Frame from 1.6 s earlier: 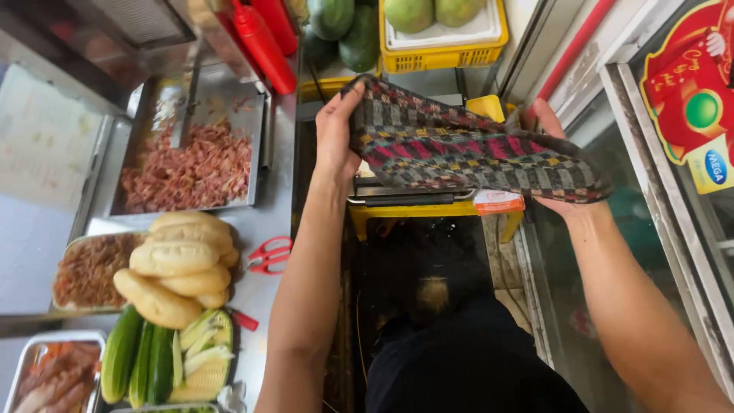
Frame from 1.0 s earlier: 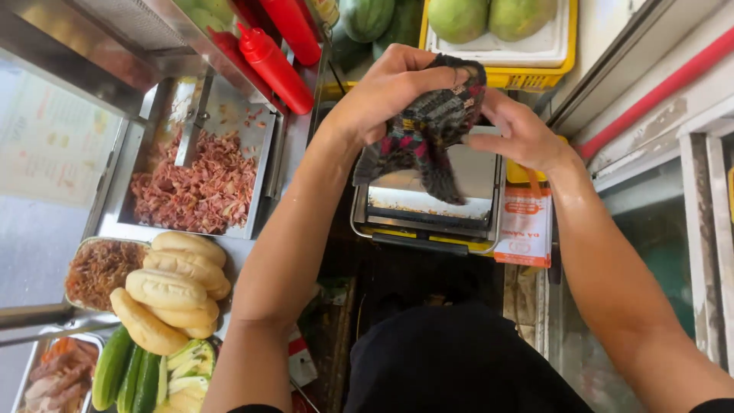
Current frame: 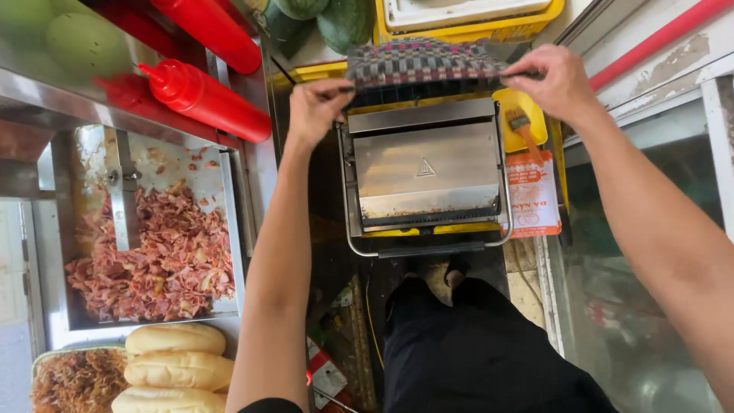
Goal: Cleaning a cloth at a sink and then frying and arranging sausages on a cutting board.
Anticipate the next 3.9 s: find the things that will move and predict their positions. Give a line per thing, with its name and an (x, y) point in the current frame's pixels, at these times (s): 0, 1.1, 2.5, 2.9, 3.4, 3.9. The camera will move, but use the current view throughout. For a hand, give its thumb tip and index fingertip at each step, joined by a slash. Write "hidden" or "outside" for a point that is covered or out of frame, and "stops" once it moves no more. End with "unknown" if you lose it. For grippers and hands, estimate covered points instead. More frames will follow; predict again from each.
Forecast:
checkered cloth: (424, 64) (420, 115) (628, 398) hidden hidden hidden
left hand: (349, 96)/(350, 86) (421, 160)/(410, 127) outside outside outside outside
right hand: (506, 83)/(509, 73) (437, 146)/(443, 120) outside outside outside outside

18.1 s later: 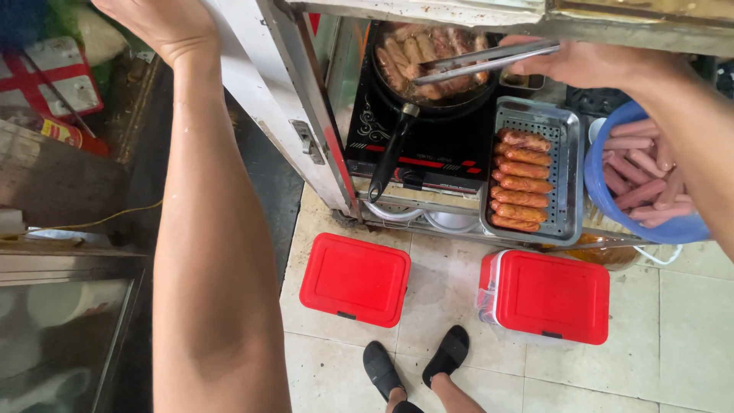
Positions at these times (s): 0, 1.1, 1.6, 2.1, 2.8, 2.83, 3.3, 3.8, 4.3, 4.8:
metal tongs: (487, 61) (528, 61) (498, 68) (478, 77) hidden hidden hidden hidden hidden hidden
partly browned sausage: (456, 84) (463, 86) (462, 90) (439, 93) (447, 96) stops
right hand: (516, 73)/(509, 42) (593, 53)/(590, 46) (538, 48)/(519, 46) (531, 77)/(515, 47) outside outside outside (521, 9)/outside (496, 35)/(501, 16) outside

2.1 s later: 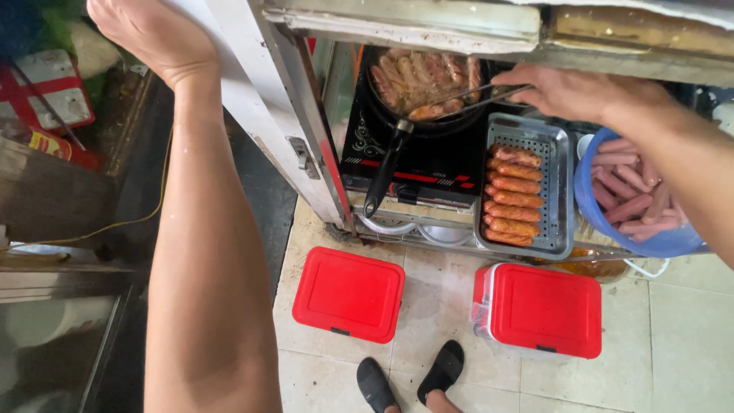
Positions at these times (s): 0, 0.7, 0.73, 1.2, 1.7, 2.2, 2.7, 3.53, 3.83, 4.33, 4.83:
left hand: outside outside/(134, 5) outside/(135, 5) outside/(138, 7) outside/(139, 1) outside/(137, 10) outside/(146, 2) outside/(136, 7) outside/(138, 2) outside/(142, 10) outside
right hand: (524, 99)/(508, 70) (440, 23)/(450, 15) (438, 21)/(448, 15) outside (512, 33)/(511, 23) (489, 57)/(493, 40) (439, 16)/(438, 0) (528, 5)/outside outside (544, 32)/(550, 19) unknown

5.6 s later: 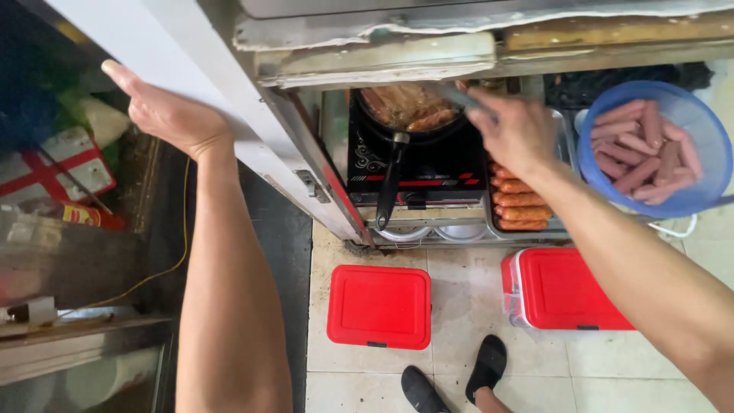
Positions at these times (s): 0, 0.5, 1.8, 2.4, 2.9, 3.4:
metal tongs: (461, 99) (612, 152) hidden (663, 152) (530, 258) outside
perforated metal tray of fried sausages: (528, 189) (528, 189) (535, 174) (543, 239) (435, 347) outside
left hand: (123, 85)/(132, 54) (163, 134)/(172, 116) (455, 285)/(434, 273) (596, 314)/(572, 297) unknown
right hand: (474, 114)/(477, 96) (614, 177)/(621, 170) (558, 175)/(550, 182) (685, 171)/(669, 175) unknown

